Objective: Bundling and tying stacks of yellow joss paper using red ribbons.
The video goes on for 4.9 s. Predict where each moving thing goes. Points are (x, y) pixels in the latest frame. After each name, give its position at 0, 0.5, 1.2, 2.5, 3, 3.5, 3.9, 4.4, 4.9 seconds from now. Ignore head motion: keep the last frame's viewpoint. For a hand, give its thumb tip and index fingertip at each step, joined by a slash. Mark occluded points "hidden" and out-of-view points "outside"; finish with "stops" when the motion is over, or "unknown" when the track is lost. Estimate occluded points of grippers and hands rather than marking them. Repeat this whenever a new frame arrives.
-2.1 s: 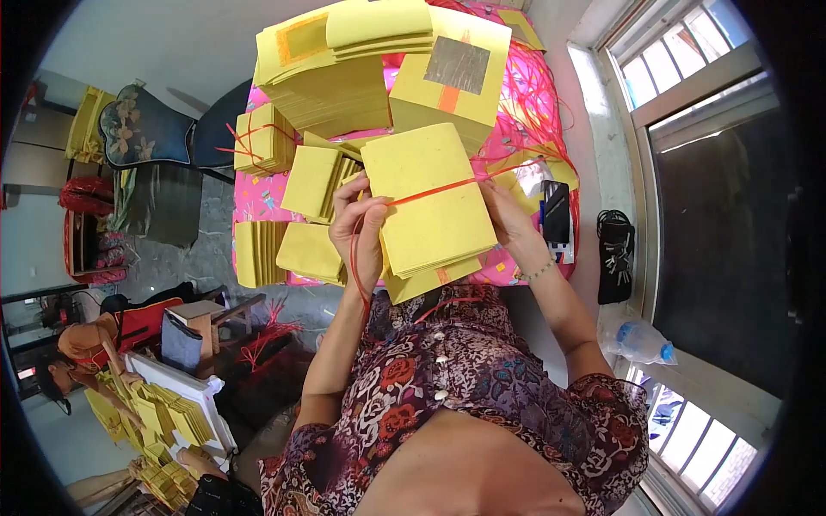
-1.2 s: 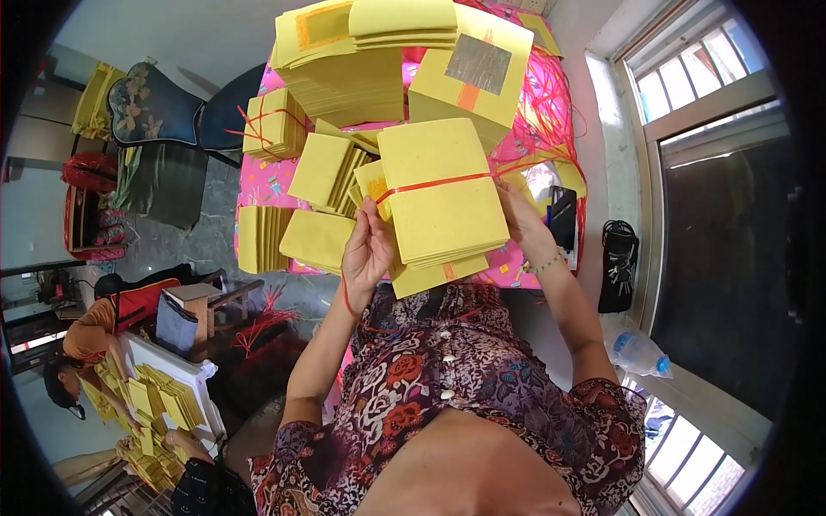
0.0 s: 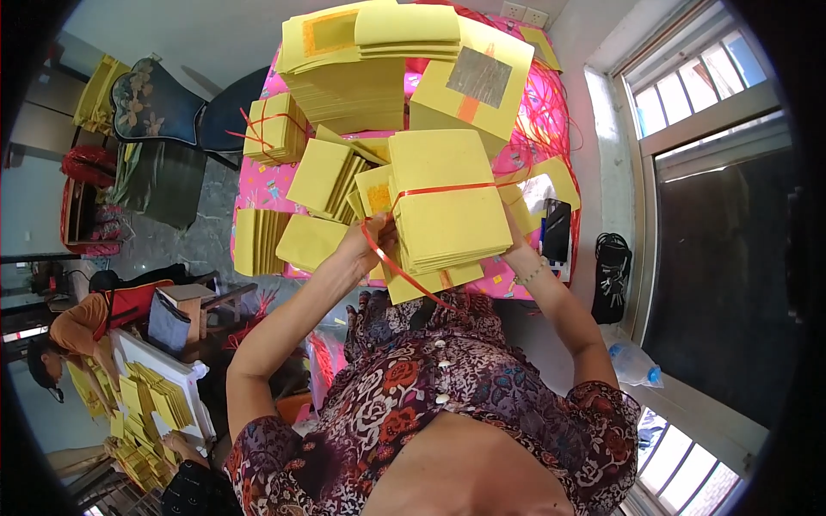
stack of folded yellow joss paper: (449, 200) (458, 204) (447, 205) (425, 216) stops
red ribbon: (447, 188) (462, 192) (391, 241) (438, 207) (428, 198) (426, 195) (424, 194) (424, 193) (435, 178)
left hand: (382, 209)/(396, 212) (391, 211)/(407, 209) (378, 185)/(396, 163) (415, 223)/(424, 199) (417, 211)/(423, 204) (425, 200)/(425, 200) (428, 204)/(423, 202) (425, 205)/(422, 200) (417, 213)/(428, 191)
right hand: (473, 202)/(462, 193) (478, 201)/(467, 194) (483, 127)/(470, 123) (434, 218)/(431, 204) (449, 210)/(444, 190) (443, 207)/(443, 179) (451, 180)/(451, 168) (447, 178)/(444, 170) (432, 107)/(435, 120)

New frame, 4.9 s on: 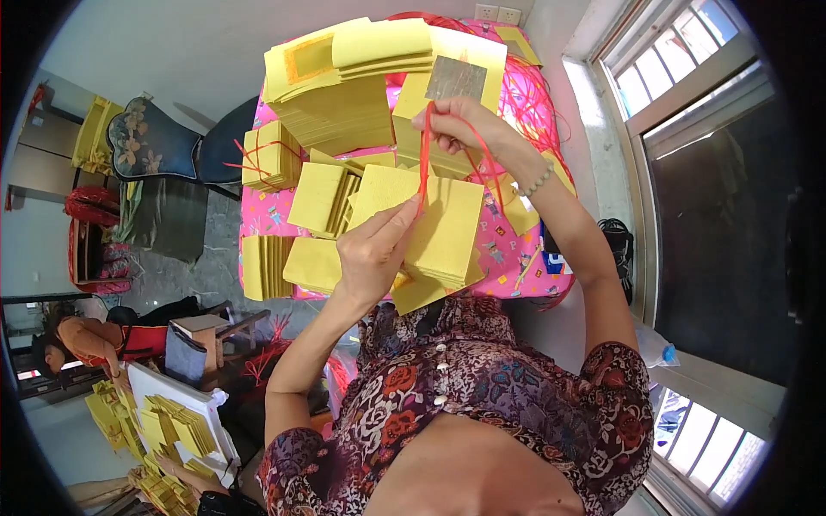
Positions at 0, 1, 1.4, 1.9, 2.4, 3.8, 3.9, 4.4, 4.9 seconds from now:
red ribbon: (423, 187) (414, 201) (418, 208) (418, 209) (411, 214) (410, 221) (413, 220) stops
left hand: (410, 223)/(417, 200) (411, 218)/(414, 199) (410, 216)/(416, 199) (407, 211)/(416, 192) (418, 196)/(416, 192) (398, 183)/(390, 184) (398, 183)/(389, 184) (386, 176)/(386, 182) (369, 176)/(368, 181)
right hand: (413, 119)/(418, 131) (517, 41)/(513, 35) (431, 232)/(426, 212) (427, 231)/(432, 225) (422, 249)/(425, 238) (429, 278)/(430, 267) (432, 280)/(434, 269) (444, 273)/(446, 266) (473, 256)/(470, 254)

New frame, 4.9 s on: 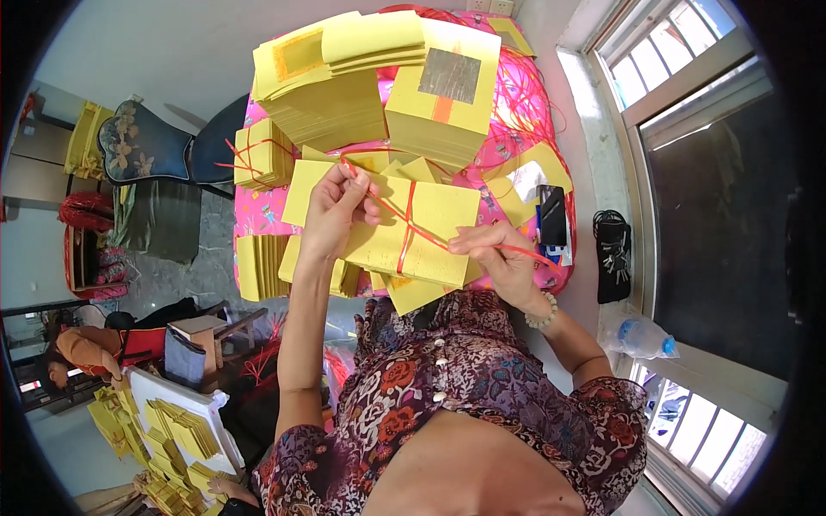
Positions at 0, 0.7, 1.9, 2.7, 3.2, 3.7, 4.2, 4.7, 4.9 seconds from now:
stack of folded yellow joss paper: (409, 228) (412, 228) (404, 226) (404, 224) (410, 219) (395, 233) (396, 207) stops
red ribbon: (409, 223) (412, 220) (402, 219) (402, 217) (408, 211) (387, 230) (393, 196) (401, 213) (397, 209)
left hand: (361, 173)/(361, 178) (356, 177)/(359, 179) (321, 210)/(334, 212) (365, 230)/(365, 215) (359, 218)/(359, 216) (351, 211)/(357, 202) (297, 171)/(307, 169) (304, 208)/(312, 204) (298, 208)/(306, 205)
right hand: (470, 252)/(467, 250) (478, 253)/(476, 251) (483, 238)/(476, 252) (464, 233)/(466, 243) (465, 233)/(469, 237) (467, 229)/(466, 224) (482, 185)/(484, 183) (471, 218)/(467, 213) (467, 202)/(463, 197)

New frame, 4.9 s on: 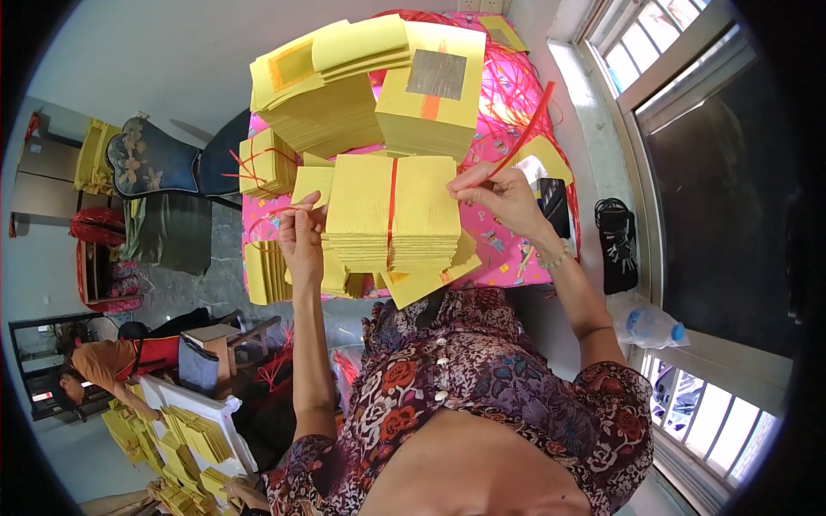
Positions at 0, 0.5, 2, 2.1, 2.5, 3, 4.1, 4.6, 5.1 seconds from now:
stack of folded yellow joss paper: (392, 212) (395, 216) (409, 220) (412, 221) (399, 215) (403, 216) (397, 216) stops
red ribbon: (392, 206) (395, 214) (433, 184) (432, 187) (420, 201) (415, 199) (407, 204) (409, 202) (418, 193)
left hand: (299, 211)/(306, 208) (311, 221)/(315, 220) (436, 185)/(427, 192) (436, 182)/(427, 188) (438, 215)/(420, 194) (415, 198)/(405, 192) (432, 183)/(404, 150) (432, 184)/(408, 160) (404, 185)/(378, 188)
right hand: (461, 197)/(456, 192) (452, 203)/(447, 199) (443, 201)/(452, 194) (442, 202)/(452, 196) (434, 204)/(449, 197) (434, 201)/(448, 198) (439, 202)/(446, 197) (441, 202)/(447, 197) (455, 196)/(463, 191)

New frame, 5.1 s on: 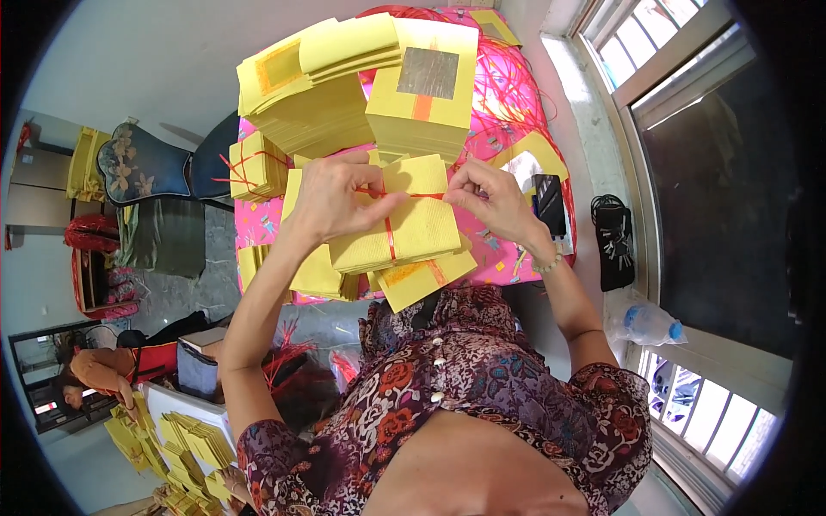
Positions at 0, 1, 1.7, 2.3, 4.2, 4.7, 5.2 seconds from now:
red ribbon: (410, 196) (405, 209) (417, 205) (388, 236) (418, 199) (398, 206) (389, 211)
left hand: (396, 189)/(370, 193) (410, 197)/(412, 209) (405, 198)/(402, 185) (415, 199)/(416, 173) (404, 196)/(401, 179) (366, 206)/(375, 202) (352, 206)/(347, 181)
right hand: (448, 198)/(457, 192) (448, 203)/(450, 206) (450, 202)/(454, 205) (424, 201)/(439, 191) (441, 201)/(450, 196) (454, 207)/(467, 204) (471, 199)/(481, 194)

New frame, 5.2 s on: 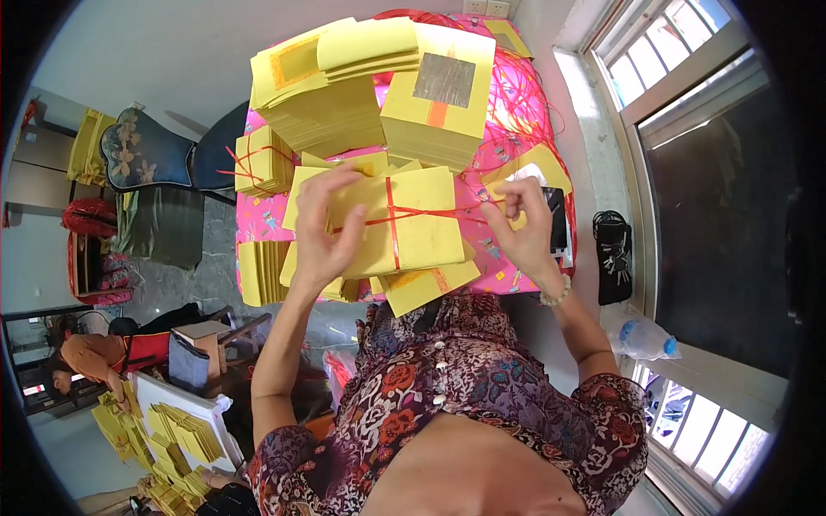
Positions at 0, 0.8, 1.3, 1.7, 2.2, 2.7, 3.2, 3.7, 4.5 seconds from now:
stack of folded yellow joss paper: (395, 222) (396, 221) (396, 219) (397, 220) (398, 214) (394, 234) (394, 235) (398, 232) (394, 239)
red ribbon: (399, 215) (396, 214) (394, 211) (396, 215) (386, 163) (388, 234) (389, 236) (394, 233) (390, 239)
left hand: (362, 208)/(359, 182) (373, 196)/(355, 178) (368, 191)/(355, 179) (311, 212)/(330, 185) (314, 180)/(351, 174) (334, 206)/(365, 207) (317, 227)/(328, 200) (325, 222)/(331, 196) (352, 251)/(333, 227)
right hand: (481, 208)/(490, 204) (416, 184)/(414, 177) (415, 178)/(416, 174) (496, 208)/(503, 184) (460, 201)/(458, 163) (460, 189)/(448, 197) unknown

